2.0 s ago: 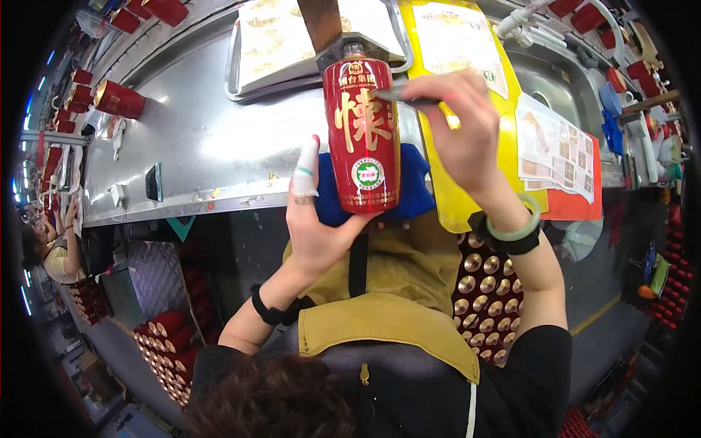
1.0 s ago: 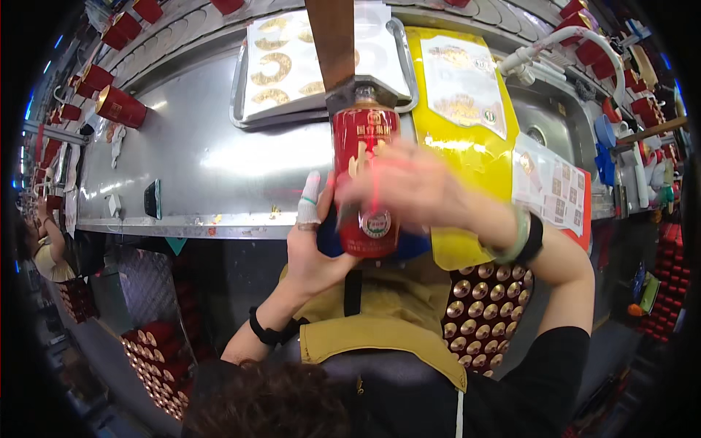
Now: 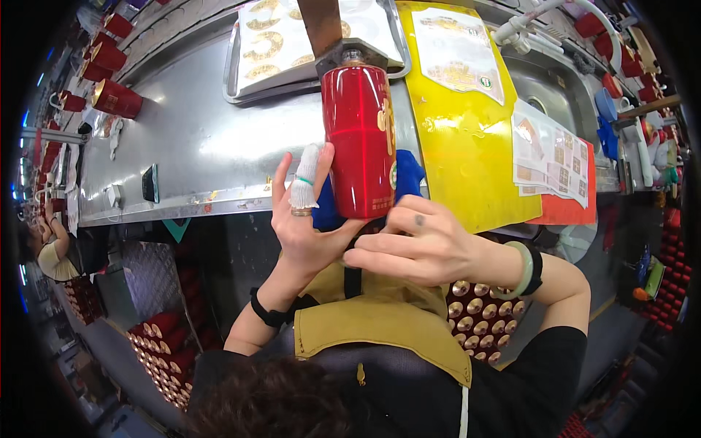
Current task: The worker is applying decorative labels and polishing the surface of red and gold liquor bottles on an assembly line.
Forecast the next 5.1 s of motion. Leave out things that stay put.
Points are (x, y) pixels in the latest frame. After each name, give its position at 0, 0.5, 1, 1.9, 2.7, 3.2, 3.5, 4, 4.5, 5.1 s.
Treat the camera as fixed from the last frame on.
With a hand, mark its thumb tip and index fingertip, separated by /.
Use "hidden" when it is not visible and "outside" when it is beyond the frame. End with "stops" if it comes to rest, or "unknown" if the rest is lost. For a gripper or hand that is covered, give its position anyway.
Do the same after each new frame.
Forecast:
dark rubber scraper: (454, 114) (529, 97) (575, 91) hidden (521, 94) (425, 74) (415, 105) (415, 111) (419, 115) (421, 123)
square gold character decal: hidden hidden hidden hidden (478, 89) (365, 114) (364, 117) stops
left hand: (360, 209)/(328, 153) (343, 214)/(323, 157) (374, 202)/(335, 124) (369, 214)/(328, 133) (372, 214)/(325, 124) (373, 150)/(333, 99) (370, 155)/(332, 101) (367, 156)/(329, 105) (364, 156)/(330, 104) (366, 162)/(331, 104)
right hand: (383, 239)/(363, 233) (375, 220)/(366, 216) (542, 75)/(559, 84) (508, 95)/(509, 91) (494, 88)/(498, 84) (384, 89)/(387, 72) (369, 101)/(385, 93) (369, 105)/(388, 100) (374, 105)/(392, 101) (384, 108)/(394, 106)

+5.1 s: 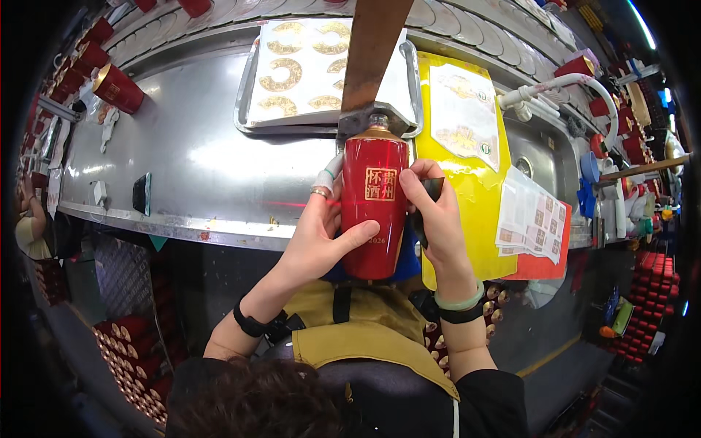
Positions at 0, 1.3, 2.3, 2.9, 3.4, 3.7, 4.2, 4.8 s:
dark rubber scraper: (429, 194) (430, 191) (427, 202) (430, 202) (430, 211) (429, 212) (427, 213) (425, 192)
left hand: (378, 226)/(348, 158) (380, 226)/(345, 158) (382, 218)/(349, 154) (384, 220)/(350, 152) (386, 221)/(347, 151) (373, 199)/(348, 149) (370, 198)/(346, 152) (383, 219)/(348, 153)
right hand: (399, 176)/(406, 172) (392, 181)/(407, 165) (388, 188)/(404, 184) (391, 198)/(407, 179) (383, 230)/(404, 185) (380, 232)/(405, 185) (379, 234)/(404, 188) (421, 174)/(422, 155)

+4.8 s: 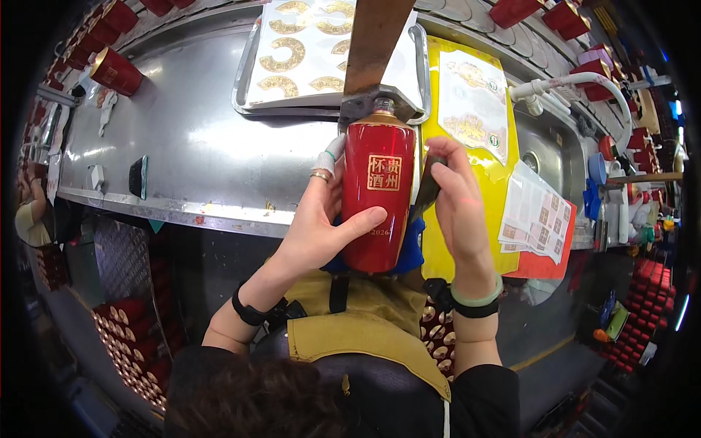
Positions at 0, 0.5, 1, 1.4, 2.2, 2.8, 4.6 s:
dark rubber scraper: (427, 184) (408, 170) (410, 173) (409, 176) (437, 171) (427, 165) (408, 174)
right hand: (423, 165)/(426, 144) (410, 151)/(409, 127) (410, 152)/(407, 132) (406, 155)/(408, 137) (440, 144)/(429, 129) (386, 158)/(407, 148) (409, 154)/(411, 139)

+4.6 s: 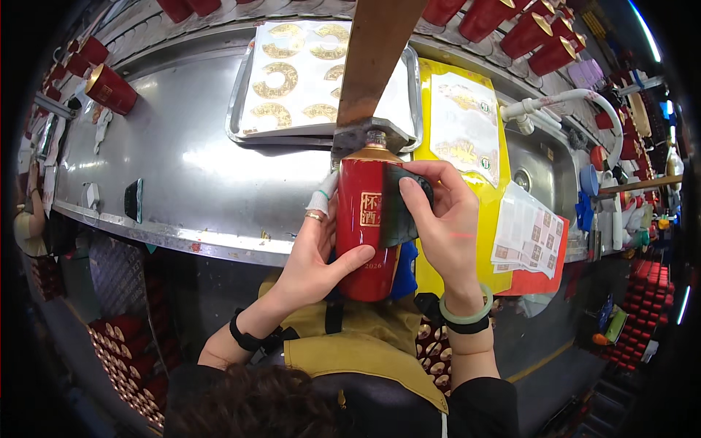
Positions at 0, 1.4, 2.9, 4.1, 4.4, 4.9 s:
red bottle with gold lettering: hidden (370, 225) (369, 226) (470, 399) (388, 402) (359, 382)
dark rubber scraper: (403, 205) (328, 222) (350, 268) (500, 436) hidden hidden
square gold character decal: hidden hidden (372, 196) (476, 402) hidden hidden
right hand: (403, 185)/(405, 169) (353, 236)/(336, 229) (383, 249)/(366, 251) (494, 426)/(497, 418) (411, 410)/(406, 412) (362, 389)/(355, 389)

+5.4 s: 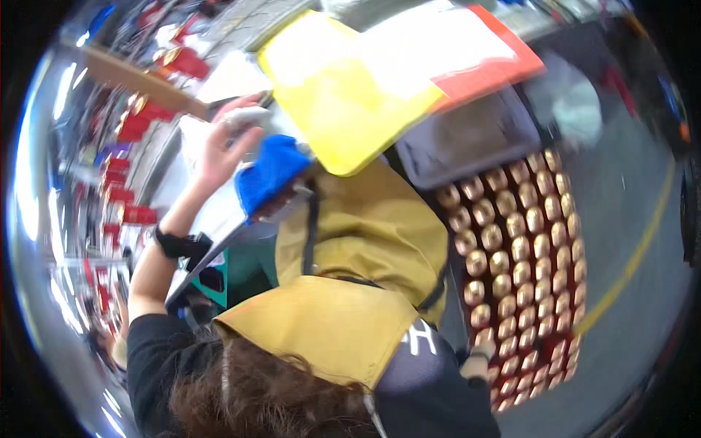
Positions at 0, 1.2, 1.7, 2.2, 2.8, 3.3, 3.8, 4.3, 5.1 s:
dark rubber scraper: hidden hidden hidden outside hidden hidden hidden (292, 56) (247, 97)
plain red bottle with gold top: hidden (244, 14) (264, 5) (231, 25) (187, 175) (219, 170) (215, 168) (214, 162) (209, 142)
plain red bottle with gold top: hidden hidden (176, 97) (174, 192) (165, 187) stops
curved gold decal: hidden hidden hidden hidden (202, 106) (202, 106) (239, 89) (187, 87) (108, 144)
left hand: (259, 132)/(261, 112) (205, 44)/(192, 54) (178, 86)/(165, 90) (168, 184)/(152, 184) (211, 179)/(181, 156) (234, 167)/(201, 158) (233, 164)/(194, 158) (228, 166)/(193, 148) (173, 147)/(193, 120)
right hand: (488, 329)/(484, 332) (233, 16)/outside (262, 6)/outside (239, 17)/outside (194, 172)/(169, 161) (267, 82)/(265, 83) (281, 72)/(291, 57) (261, 58)/(270, 62) (229, 83)/(233, 86)

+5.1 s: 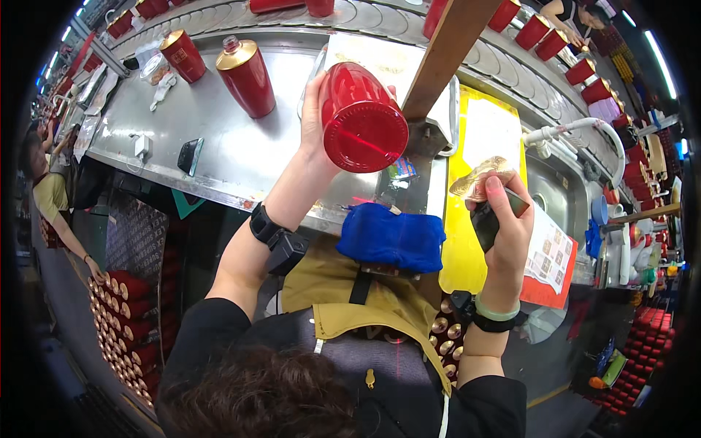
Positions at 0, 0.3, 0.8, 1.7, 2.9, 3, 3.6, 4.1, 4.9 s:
dark rubber scraper: (490, 219) (483, 221) (476, 211) (460, 192) (415, 195) (414, 193) (404, 182) (409, 179) (411, 176)
plain red bottle with gold top: (359, 116) (355, 115) (349, 144) (357, 157) (348, 158) stops
curved gold decal: (479, 178) (473, 172) (438, 151) (326, 124) (355, 163) (355, 162) (354, 149) (349, 150) (348, 148)
left hand: (321, 71)/(373, 79) (315, 68)/(361, 78) (379, 170)/(332, 114) (382, 187)/(332, 123) (329, 180)/(296, 129) (329, 178)/(295, 127) (331, 168)/(293, 120) (328, 165)/(300, 121) (335, 160)/(306, 123)
right hand: (491, 179)/(483, 175) (478, 181)/(470, 174) (454, 184)/(464, 151) (431, 161)/(447, 128) (373, 182)/(393, 145) (373, 179)/(393, 144) (371, 169)/(388, 137) (373, 165)/(390, 131) (374, 162)/(393, 123)

